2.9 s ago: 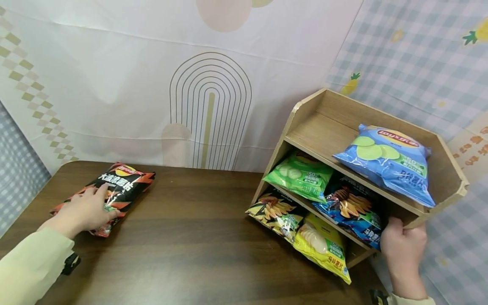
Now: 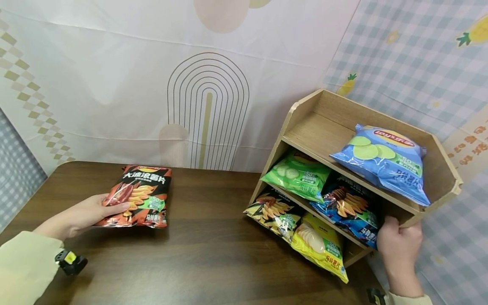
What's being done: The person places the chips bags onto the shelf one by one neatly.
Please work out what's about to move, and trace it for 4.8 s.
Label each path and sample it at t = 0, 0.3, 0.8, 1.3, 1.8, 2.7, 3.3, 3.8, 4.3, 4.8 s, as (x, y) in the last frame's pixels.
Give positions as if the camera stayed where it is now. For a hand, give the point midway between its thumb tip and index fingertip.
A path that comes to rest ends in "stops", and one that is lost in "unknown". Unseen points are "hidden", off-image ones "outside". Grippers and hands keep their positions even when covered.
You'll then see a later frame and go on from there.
red and black chips bag: (138, 196) (156, 192) (188, 191) (214, 191) (251, 195) (324, 157) (315, 139) (316, 136) (322, 127) (324, 124)
left hand: (131, 202) (146, 198) (177, 197) (203, 196) (236, 198) (304, 161) (289, 149) (290, 147) (298, 144) (296, 150)

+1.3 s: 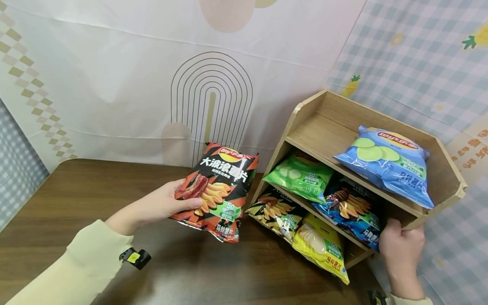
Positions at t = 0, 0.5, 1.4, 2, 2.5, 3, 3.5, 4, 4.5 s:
red and black chips bag: (217, 191) (254, 195) (328, 158) (319, 140) (320, 137) (325, 128) stops
left hand: (205, 195) (239, 197) (307, 162) (292, 149) (293, 147) (302, 145) (299, 151) (249, 187) (215, 200)

